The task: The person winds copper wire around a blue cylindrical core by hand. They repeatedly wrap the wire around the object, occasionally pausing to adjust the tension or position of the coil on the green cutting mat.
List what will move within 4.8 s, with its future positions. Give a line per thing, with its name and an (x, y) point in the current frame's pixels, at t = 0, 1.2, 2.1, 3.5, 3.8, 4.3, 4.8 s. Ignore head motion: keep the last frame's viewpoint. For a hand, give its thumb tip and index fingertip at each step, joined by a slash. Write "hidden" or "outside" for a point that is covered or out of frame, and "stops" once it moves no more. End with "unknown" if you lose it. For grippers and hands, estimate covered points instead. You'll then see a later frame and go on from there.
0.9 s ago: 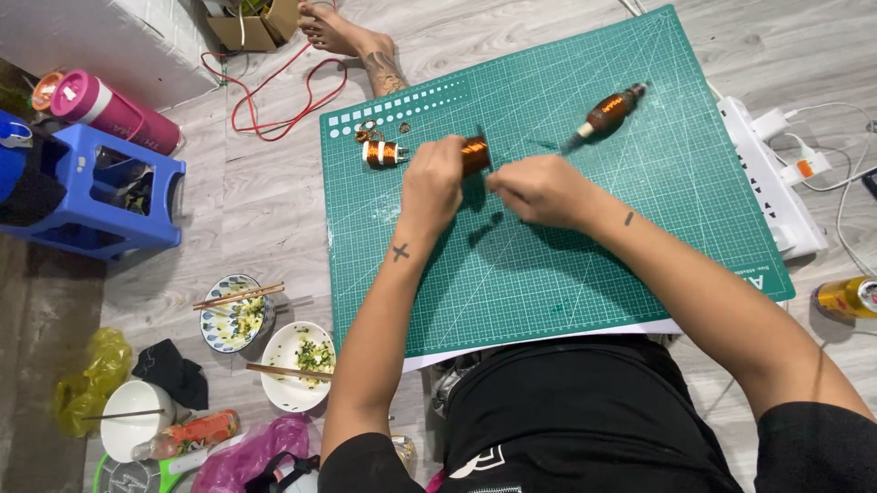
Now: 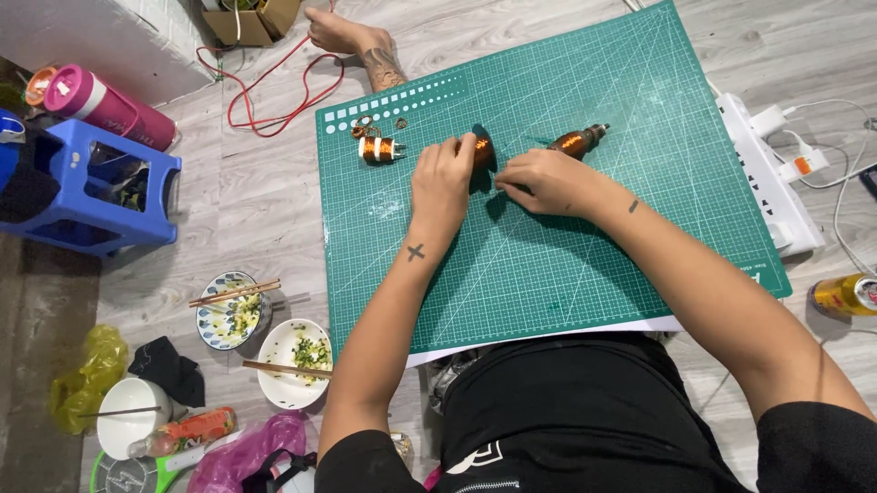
blue spool of copper wire: (476, 155) (486, 203) (482, 191) (371, 132) (281, 132) (394, 138) (438, 123)
screwdriver-like tool wound with copper wire: (574, 142) (574, 142) hidden (564, 111) (599, 94) (611, 80) (611, 80)
left hand: (460, 156)/(467, 141) (469, 190)/(479, 187) (492, 221)/(502, 160) (389, 138)/(373, 118) (293, 128)/(266, 109) (420, 165)/(405, 128) (466, 138)/(446, 110)
right hand: (505, 184)/(507, 188) (521, 186)/(512, 180) (516, 164)/(511, 163) (590, 114)/(579, 94) (629, 93)/(621, 75) (518, 123)/(497, 85) (504, 172)/(487, 161)

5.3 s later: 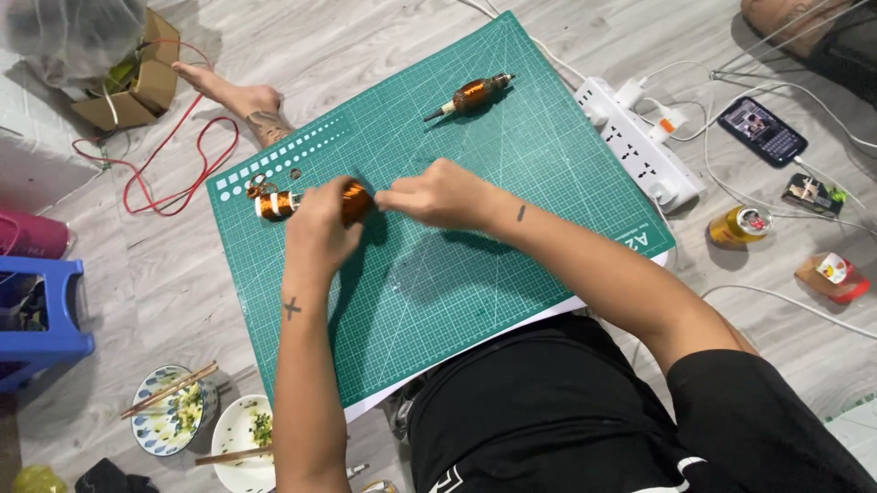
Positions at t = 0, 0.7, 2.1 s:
blue spool of copper wire: (351, 201) (316, 187) (399, 210)
left hand: (357, 225)/(347, 180) (334, 199)/(303, 165) (387, 205)/(391, 187)
right hand: (393, 191)/(370, 196) (395, 216)/(386, 215) (400, 161)/(394, 167)

